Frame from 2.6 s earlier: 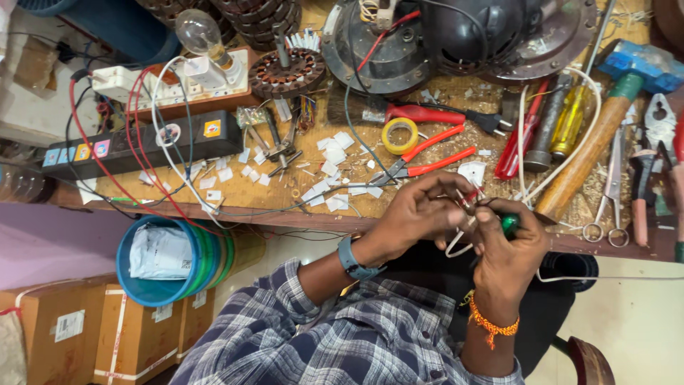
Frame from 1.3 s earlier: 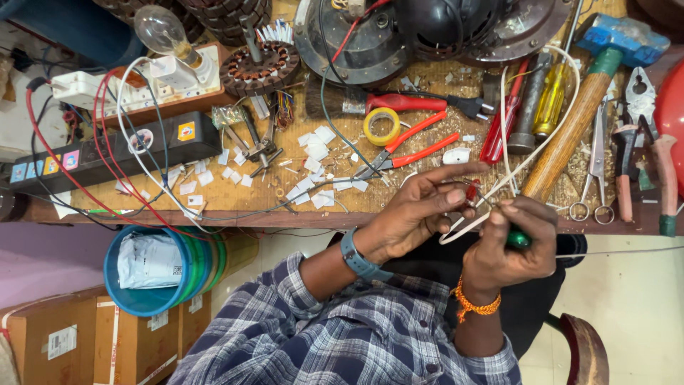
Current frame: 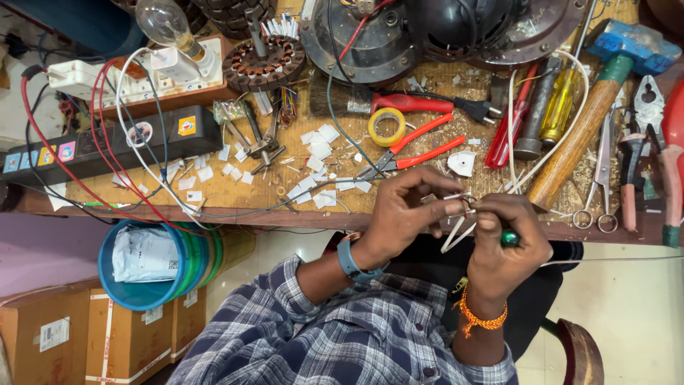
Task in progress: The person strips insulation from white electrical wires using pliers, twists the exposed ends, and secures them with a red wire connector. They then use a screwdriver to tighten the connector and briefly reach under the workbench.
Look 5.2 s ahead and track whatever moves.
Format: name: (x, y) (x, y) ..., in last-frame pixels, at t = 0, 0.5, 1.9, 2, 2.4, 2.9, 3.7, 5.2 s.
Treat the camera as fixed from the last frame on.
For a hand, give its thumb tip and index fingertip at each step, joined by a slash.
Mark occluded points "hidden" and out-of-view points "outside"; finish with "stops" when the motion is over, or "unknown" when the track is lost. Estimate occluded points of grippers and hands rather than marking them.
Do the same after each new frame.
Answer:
green-handled screwdriver: (509, 236) (501, 233) (481, 212) (487, 213) (484, 208) (498, 211) (488, 214) (503, 221)
red wire connector with metal pins: (466, 201) (458, 202) (437, 172) (438, 173) (445, 175) (448, 177) (451, 185) (454, 172)
white electrical wire: (454, 237) (448, 238) (426, 210) (428, 211) (436, 217) (443, 224) (439, 225) (446, 221)
left hand: (454, 203)/(457, 187) (448, 207)/(448, 189) (418, 163)/(428, 161) (421, 164)/(433, 162) (433, 166)/(448, 168) (446, 197)/(444, 166) (445, 198)/(448, 192) (438, 176)/(441, 157)
right hand: (483, 209)/(480, 208) (466, 208)/(474, 205) (452, 185)/(466, 186) (458, 184)/(471, 183) (459, 175)/(462, 180) (471, 180)/(490, 162) (461, 195)/(458, 192) (478, 183)/(482, 192)

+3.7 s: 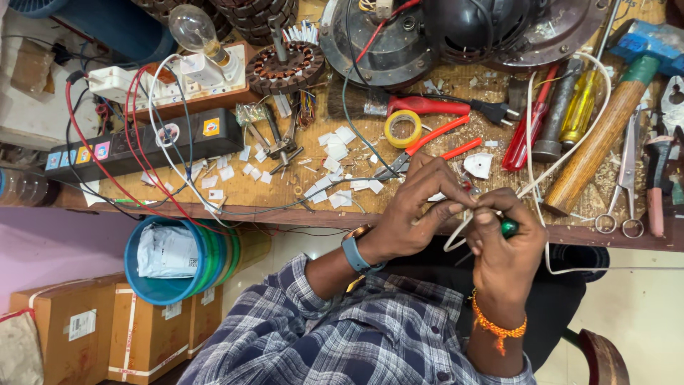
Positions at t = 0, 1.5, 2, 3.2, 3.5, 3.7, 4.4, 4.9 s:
green-handled screwdriver: (508, 227) (522, 234) (501, 235) (512, 239) (514, 229) (514, 223) (524, 227) (522, 233)
red wire connector with metal pins: (470, 196) (474, 183) (463, 194) (466, 204) (465, 200) (468, 198) (474, 204) (476, 212)
white electrical wire: (456, 235) (465, 232) (458, 248) (471, 255) (472, 253) (466, 247) (471, 245) (472, 254)
left hand: (464, 208)/(467, 202) (458, 186)/(461, 168) (447, 182)/(460, 183) (456, 188)/(467, 194) (452, 185)/(464, 191) (454, 185)/(466, 190) (468, 208)/(479, 196) (471, 220)/(471, 200)
right hand: (480, 206)/(478, 204) (498, 195)/(502, 204) (474, 208)/(484, 204) (480, 215)/(487, 210) (477, 208)/(483, 204) (478, 204)/(481, 202) (486, 207)/(494, 207) (488, 204)/(498, 212)

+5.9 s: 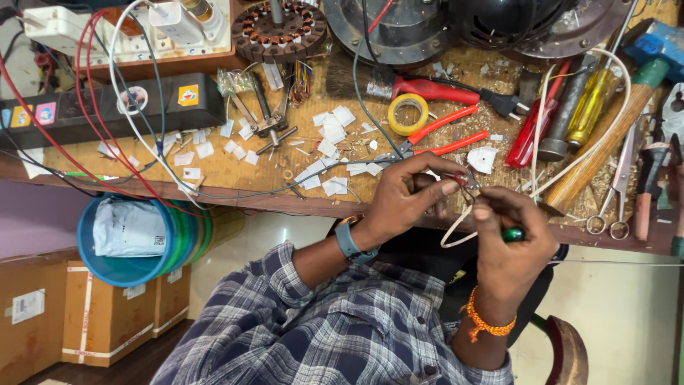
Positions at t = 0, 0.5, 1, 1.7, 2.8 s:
green-handled screwdriver: (513, 233) (512, 227) (515, 210) (515, 209) (498, 221)
white electrical wire: (454, 228) (458, 232) (466, 237) (465, 233) (460, 235)
right hand: (478, 201)/(487, 194) (476, 198)/(487, 194) (476, 198)/(480, 184) (476, 186)/(483, 172) (472, 187)/(510, 155)

